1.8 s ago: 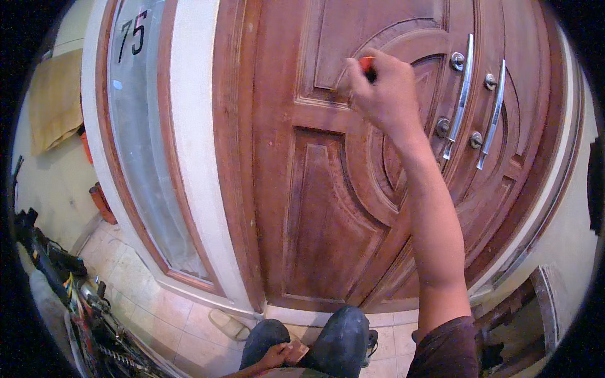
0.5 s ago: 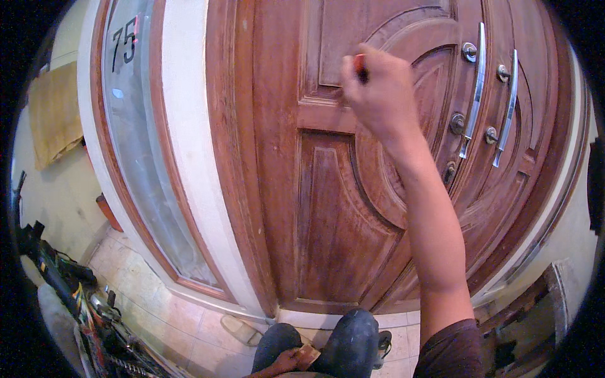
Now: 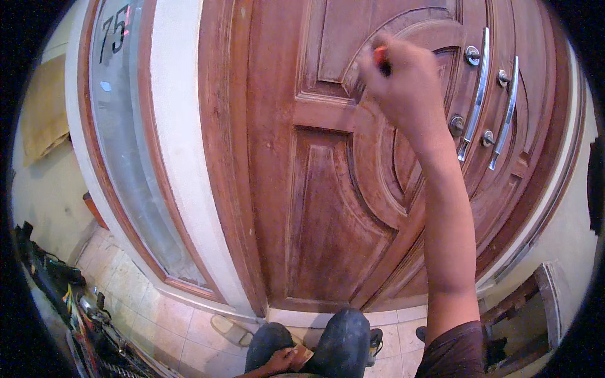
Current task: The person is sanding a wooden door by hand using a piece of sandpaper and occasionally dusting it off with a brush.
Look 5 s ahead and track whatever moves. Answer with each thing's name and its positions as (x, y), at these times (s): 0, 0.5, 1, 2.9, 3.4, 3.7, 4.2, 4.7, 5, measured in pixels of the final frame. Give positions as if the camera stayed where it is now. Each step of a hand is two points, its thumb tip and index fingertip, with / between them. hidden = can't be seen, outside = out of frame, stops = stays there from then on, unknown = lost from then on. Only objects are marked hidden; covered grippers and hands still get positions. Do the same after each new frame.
red-handled brush: (376, 64) (379, 75) (367, 68) (536, 309) (559, 282) (563, 308) (552, 293) stops
folded sandpaper: (301, 357) (299, 357) (298, 358) (313, 345) (320, 354) (353, 312) (357, 286) (353, 305) (343, 316)
left hand: (295, 352)/(294, 358) (295, 351)/(296, 351) (294, 351)/(294, 352) (312, 339)/(313, 338) (325, 345)/(324, 345) (348, 310)/(347, 307) (355, 294)/(354, 281) (345, 305)/(352, 293) (331, 310)/(352, 303)
right hand: (367, 48)/(379, 58) (374, 50)/(387, 63) (361, 49)/(375, 59) (525, 333)/(532, 328) (567, 295)/(569, 294) (568, 291)/(573, 285) (440, 324)/(442, 320) (375, 318)/(379, 282) (343, 328)/(366, 293)

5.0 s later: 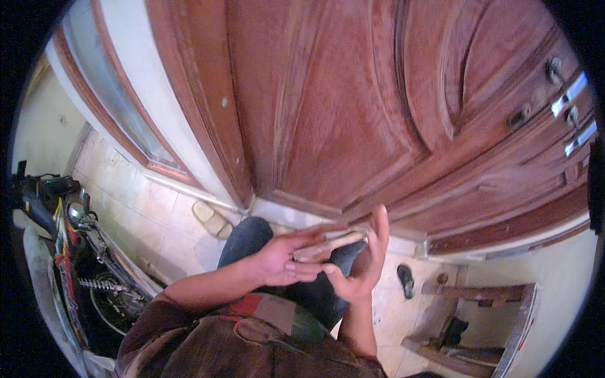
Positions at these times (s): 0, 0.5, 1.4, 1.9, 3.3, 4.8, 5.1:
folded sandpaper: (328, 246) (312, 243) outside outside outside (349, 8) (354, 3)
left hand: (316, 233)/(345, 230) (313, 238)/(312, 256) (299, 209)/(310, 210) (284, 188)/(299, 186) (333, 147)/(341, 129) (329, 172)/(341, 153) (336, 211)/(350, 188)
right hand: (323, 266)/(368, 230) (303, 261)/(314, 209) (352, 5)/outside (350, 11)/outside (320, 18)/outside (338, 13)/outside (348, 10)/outside

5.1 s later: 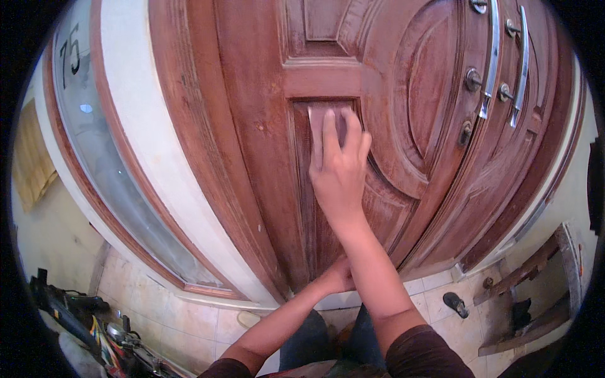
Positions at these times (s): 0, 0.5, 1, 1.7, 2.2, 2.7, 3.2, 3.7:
left hand: (368, 277)/(372, 255) (337, 332)/(337, 326) (337, 338)/(332, 330) (339, 337)/(332, 329) (337, 339)/(330, 332) stops
right hand: (325, 139)/(331, 111) (322, 141)/(327, 112) (322, 147)/(318, 113) (328, 149)/(321, 114) (322, 147)/(317, 110) (325, 144)/(325, 111) (325, 143)/(324, 109) (337, 141)/(332, 109)

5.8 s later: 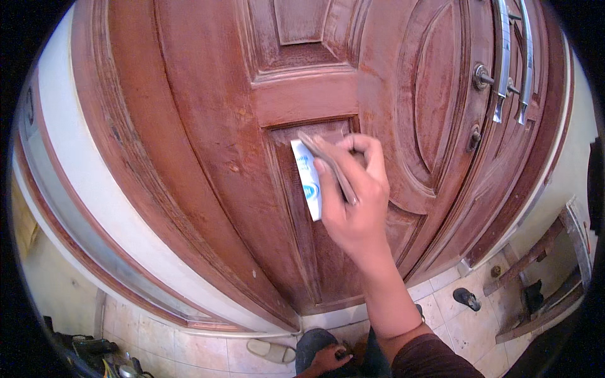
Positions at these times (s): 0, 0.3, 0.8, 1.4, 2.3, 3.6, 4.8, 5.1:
folded sandpaper: (318, 170) (311, 167) (305, 161) (319, 167) (318, 161) (322, 160) (337, 222) (398, 311)
right hand: (322, 164)/(325, 141) (316, 160)/(317, 136) (317, 154)/(314, 143) (323, 153)/(321, 135) (324, 168)/(322, 134) (327, 174)/(331, 133) (342, 228)/(336, 204) (397, 310)/(399, 296)

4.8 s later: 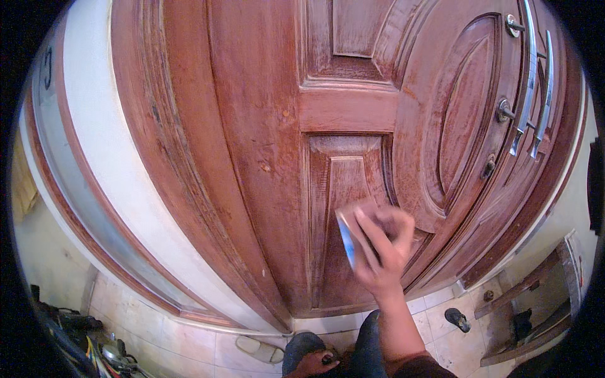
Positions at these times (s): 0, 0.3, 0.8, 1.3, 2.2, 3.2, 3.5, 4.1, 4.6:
folded sandpaper: (357, 232) (396, 324) (369, 332) (421, 328) (395, 329) (356, 175) (344, 163) (356, 197) (342, 154)
left hand: (338, 363)/(333, 356) (337, 363)/(335, 357) (358, 329)/(366, 327) (403, 354)/(402, 327) (388, 319)/(390, 320) (311, 324)/(317, 316) (300, 328)/(307, 322) (300, 337)/(306, 331) (301, 339)/(307, 334)
right hand: (360, 238)/(360, 215) (395, 324)/(399, 310) (367, 342)/(373, 321) (429, 334)/(414, 319) (395, 333)/(390, 324) (372, 200)/(375, 168) (363, 200)/(368, 164) (363, 209)/(369, 178) (352, 198)/(362, 156)

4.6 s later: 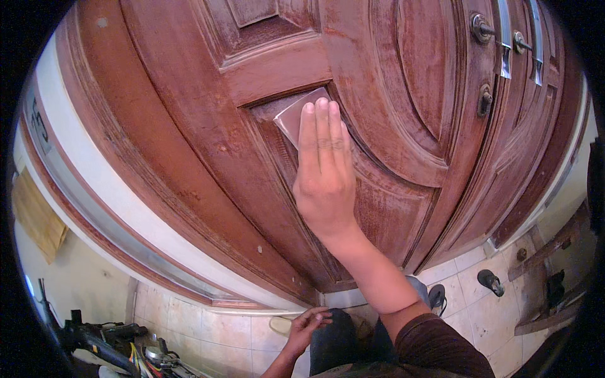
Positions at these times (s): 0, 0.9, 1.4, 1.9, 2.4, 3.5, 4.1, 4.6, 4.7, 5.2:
folded sandpaper: (299, 119) (321, 139) (313, 131) (300, 128) (329, 144) (344, 140) (336, 134) (347, 153) (353, 158) (348, 167)
left hand: (319, 315)/(326, 309) (327, 318)/(333, 312) (323, 320)/(327, 316) (323, 326)/(327, 321) (323, 324)/(328, 319) (325, 323)/(328, 317) (327, 322)/(330, 318) (336, 319)/(338, 315) (336, 321)/(338, 316) (340, 324)/(341, 321)
right hand: (324, 161)/(318, 116) (332, 162)/(327, 121) (333, 158)/(322, 112) (329, 161)/(317, 122) (343, 173)/(333, 136) (346, 148)/(349, 127) (348, 151)/(350, 139) (357, 159)/(357, 150) (361, 165)/(361, 154) (363, 177)/(364, 169)

